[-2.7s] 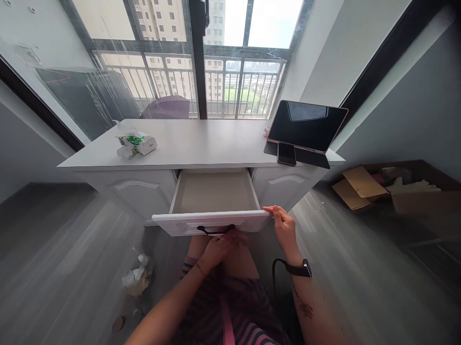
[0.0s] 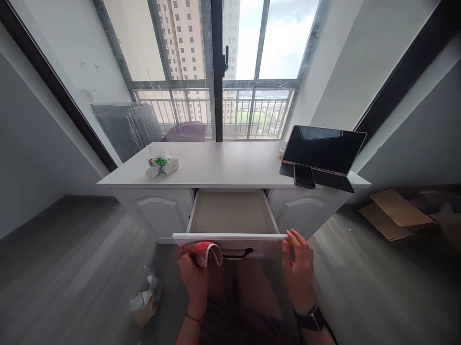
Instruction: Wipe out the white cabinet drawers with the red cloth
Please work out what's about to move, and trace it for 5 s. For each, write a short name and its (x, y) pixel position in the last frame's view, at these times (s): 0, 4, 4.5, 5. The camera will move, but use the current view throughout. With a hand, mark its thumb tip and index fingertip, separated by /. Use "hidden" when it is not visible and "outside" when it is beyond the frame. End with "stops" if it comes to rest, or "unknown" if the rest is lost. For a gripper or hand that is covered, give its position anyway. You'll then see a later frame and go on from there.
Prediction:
red patterned cloth: (200, 252) hidden hidden (213, 288)
white drawer with black handle: (232, 241) (231, 200) stops
white drawer with black handle: hidden (230, 222) (229, 221) (228, 240)
right hand: (285, 247)/(283, 236) (240, 243)/(236, 235) (235, 235)/(232, 226) (233, 252)/(231, 249)

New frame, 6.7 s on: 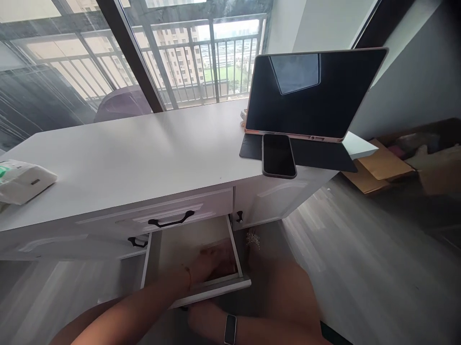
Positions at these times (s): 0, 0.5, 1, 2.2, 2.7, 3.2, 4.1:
red patterned cloth: (223, 261) (210, 248) (199, 236) hidden (183, 247) (184, 270) outside
white drawer with black handle: (193, 280) (195, 283) (195, 285) (196, 287) (194, 281) (191, 275) (174, 289)
right hand: (191, 318)/(191, 318) (190, 319)/(189, 319) (197, 317)/(196, 321) (199, 313)/(194, 315) unknown

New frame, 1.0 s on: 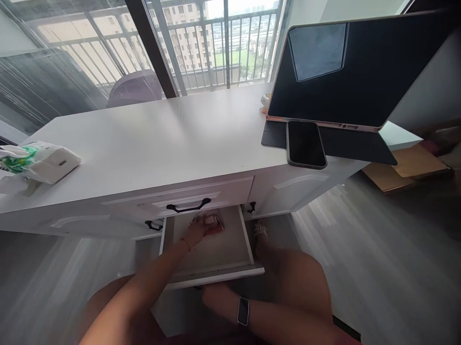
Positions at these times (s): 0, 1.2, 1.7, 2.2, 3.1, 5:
red patterned cloth: (210, 223) hidden (196, 233) (197, 254) (203, 325) hidden
white drawer with black handle: (207, 268) (208, 270) (206, 264) (204, 259) (192, 270) (200, 252)

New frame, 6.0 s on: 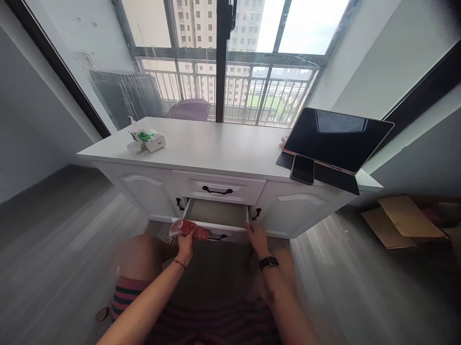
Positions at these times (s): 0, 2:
red patterned cloth: (189, 230) (167, 238)
left hand: (199, 226)/(194, 227) (161, 238)/(159, 234)

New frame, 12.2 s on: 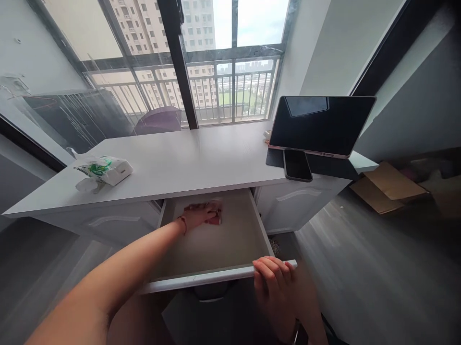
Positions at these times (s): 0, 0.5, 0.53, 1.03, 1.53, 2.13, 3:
red patterned cloth: (210, 214) (200, 210) (200, 211) (195, 230) (187, 259) outside (144, 282)
white drawer with black handle: (210, 266) (210, 266) (209, 268) (209, 273) (206, 281) (203, 268) (204, 260)
left hand: (206, 217)/(215, 217) (192, 216)/(208, 213) (192, 218)/(208, 216) unknown
right hand: (259, 270)/(254, 264) (259, 269)/(254, 263) (259, 269)/(254, 263) (257, 271)/(254, 266) (258, 275)/(254, 269) (247, 260)/(247, 250) (248, 246)/(244, 239)

